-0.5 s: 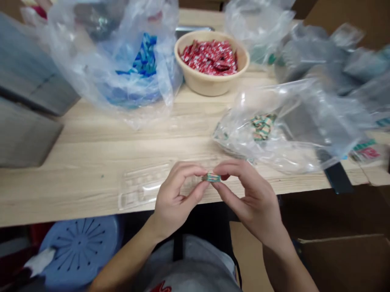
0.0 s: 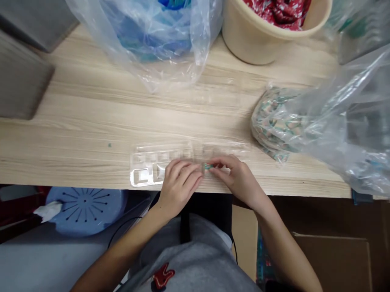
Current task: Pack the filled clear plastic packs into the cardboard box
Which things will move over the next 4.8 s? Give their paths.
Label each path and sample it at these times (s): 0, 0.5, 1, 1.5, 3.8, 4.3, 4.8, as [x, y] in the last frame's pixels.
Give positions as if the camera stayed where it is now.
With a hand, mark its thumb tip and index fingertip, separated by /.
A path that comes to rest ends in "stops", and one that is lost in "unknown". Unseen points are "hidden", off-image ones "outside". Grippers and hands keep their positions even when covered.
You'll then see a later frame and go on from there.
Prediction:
bunch of green and tan packets: hidden hidden hidden hidden hidden [325, 124] [380, 133]
left hand: [199, 177]/[204, 176] [198, 176]/[203, 175] [203, 174]/[208, 168] [199, 178]/[210, 173] unknown
right hand: [211, 168]/[207, 165] [209, 167]/[202, 169] [209, 168]/[203, 168] [311, 136]/[296, 134] [313, 143]/[299, 137] [313, 136]/[308, 133] [384, 131]/[368, 132]

